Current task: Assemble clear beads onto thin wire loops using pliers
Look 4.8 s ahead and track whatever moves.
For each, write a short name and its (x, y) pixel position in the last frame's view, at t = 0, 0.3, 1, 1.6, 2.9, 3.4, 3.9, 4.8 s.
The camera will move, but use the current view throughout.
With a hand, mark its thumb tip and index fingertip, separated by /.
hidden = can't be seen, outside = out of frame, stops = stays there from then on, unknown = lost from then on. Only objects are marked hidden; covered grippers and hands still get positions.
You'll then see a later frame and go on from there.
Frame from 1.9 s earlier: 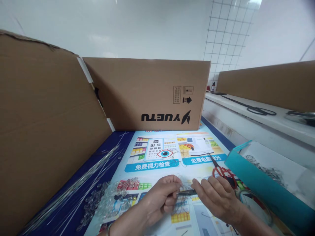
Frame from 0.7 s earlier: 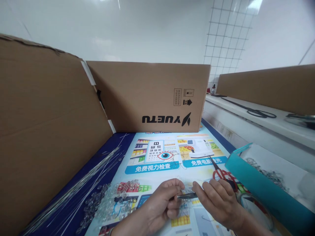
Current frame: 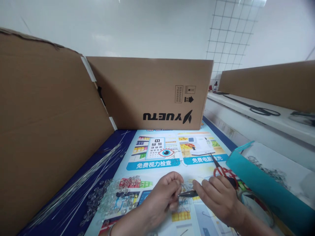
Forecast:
yellow-handled needle-nose pliers: (193, 193) (193, 194) (192, 195) (193, 195) (192, 197) (190, 198) (192, 201) (192, 198)
thin wire loop frame: (184, 195) (183, 194) (185, 197) (185, 198) (183, 196) (182, 196) (181, 201) (181, 199)
left hand: (183, 182)/(182, 183) (181, 179)/(181, 180) (184, 189)/(183, 185) (186, 189)/(184, 188) (181, 182)/(182, 183) (178, 178)/(180, 183) (178, 189)/(185, 193) (179, 181)/(180, 190)
right hand: (203, 191)/(194, 184) (201, 191)/(194, 184) (202, 194)/(194, 186) (202, 192)/(194, 186) (201, 195)/(193, 187) (198, 196)/(192, 192) (193, 205)/(193, 205) (193, 204)/(192, 203)

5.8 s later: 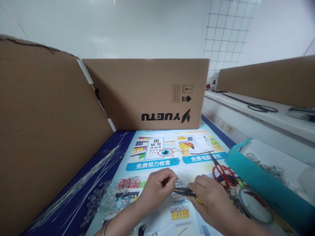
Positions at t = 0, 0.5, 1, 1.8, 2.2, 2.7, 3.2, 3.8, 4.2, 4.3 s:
yellow-handled needle-nose pliers: (191, 193) (191, 193) (192, 194) (192, 194) (205, 171) (199, 174) (204, 175) stops
thin wire loop frame: (179, 195) (179, 195) (180, 195) (180, 195) (180, 189) (183, 194) (186, 195) stops
left hand: (172, 180)/(175, 185) (173, 178)/(173, 184) (173, 181)/(174, 187) (175, 181)/(176, 189) (174, 173)/(175, 182) (180, 181)/(179, 190) (189, 190)/(186, 197) (188, 188)/(183, 193) (189, 186)/(184, 193) (188, 185)/(184, 192)
right hand: (192, 194)/(191, 194) (193, 195)/(192, 195) (192, 201)/(195, 202) (192, 201)/(195, 203) (203, 175)/(205, 172) (197, 176)/(196, 178) (191, 190)/(191, 196) (189, 194)/(191, 200) (189, 193)/(193, 199) (189, 190)/(192, 197)

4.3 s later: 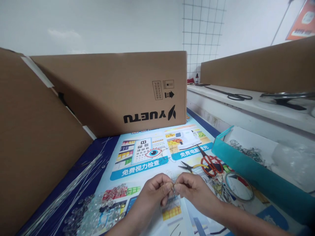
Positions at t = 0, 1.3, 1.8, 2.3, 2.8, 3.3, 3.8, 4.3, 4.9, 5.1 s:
thin wire loop frame: (172, 193) (174, 193) (173, 192) (169, 188) (169, 189) stops
left hand: (174, 182)/(172, 190) (174, 185)/(170, 195) (170, 181)/(169, 190) (161, 171)/(161, 176) (162, 178)/(164, 180) (164, 186)/(167, 190) (166, 187)/(167, 192) (163, 180)/(165, 184) stops
right hand: (176, 187)/(180, 193) (176, 183)/(176, 189) (178, 179)/(176, 185) (182, 171)/(181, 174) (182, 172)/(181, 176) (181, 174)/(180, 179) stops

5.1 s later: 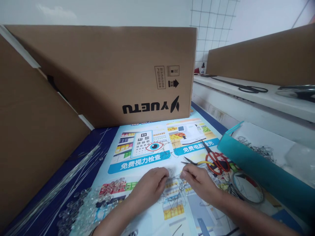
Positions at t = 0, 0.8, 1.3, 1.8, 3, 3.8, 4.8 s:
left hand: (166, 178)/(169, 181) (170, 185)/(171, 188) (171, 182)/(172, 187) (169, 182)/(170, 187) (170, 177)/(171, 181) (169, 182)/(172, 181) (167, 182)/(168, 186)
right hand: (184, 173)/(184, 178) (184, 174)/(184, 179) (184, 174)/(183, 179) (180, 175)/(179, 181) (182, 175)/(178, 177) (184, 169)/(182, 172) (182, 173)/(179, 173)

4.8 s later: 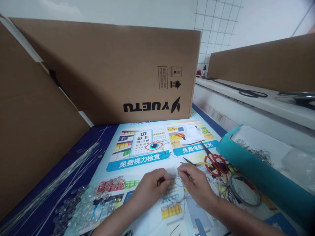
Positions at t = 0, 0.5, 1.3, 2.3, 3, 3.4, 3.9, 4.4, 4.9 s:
thin wire loop frame: (173, 189) (173, 191) (169, 194) (168, 195) (167, 191) (167, 191) (168, 190) (168, 190) (168, 193)
right hand: (181, 173)/(178, 174) (188, 164)/(186, 167) (189, 189)/(187, 196) (182, 204)/(179, 207) (186, 228)/outside (181, 223)/(178, 229) outside outside (185, 193)/(180, 194)

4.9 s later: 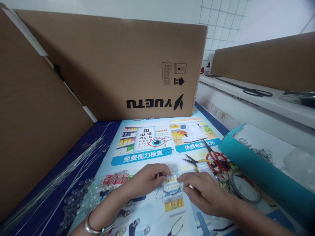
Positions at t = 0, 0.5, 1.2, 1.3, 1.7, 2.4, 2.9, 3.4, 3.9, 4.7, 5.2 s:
left hand: (165, 177)/(170, 179) (166, 177)/(170, 178) (163, 182)/(169, 180) (162, 182)/(168, 179) (158, 180)/(164, 179) (160, 177)/(163, 175) (159, 176)/(164, 175) (163, 172)/(163, 176) stops
right hand: (188, 188)/(183, 189) (181, 216)/(177, 219) (180, 170)/(179, 174) (178, 166)/(177, 170) (173, 167)/(172, 169) (172, 174)/(169, 177) (172, 174)/(168, 177) (171, 174)/(167, 177) (172, 174)/(169, 180) (171, 175)/(169, 180) (173, 178)/(171, 186)

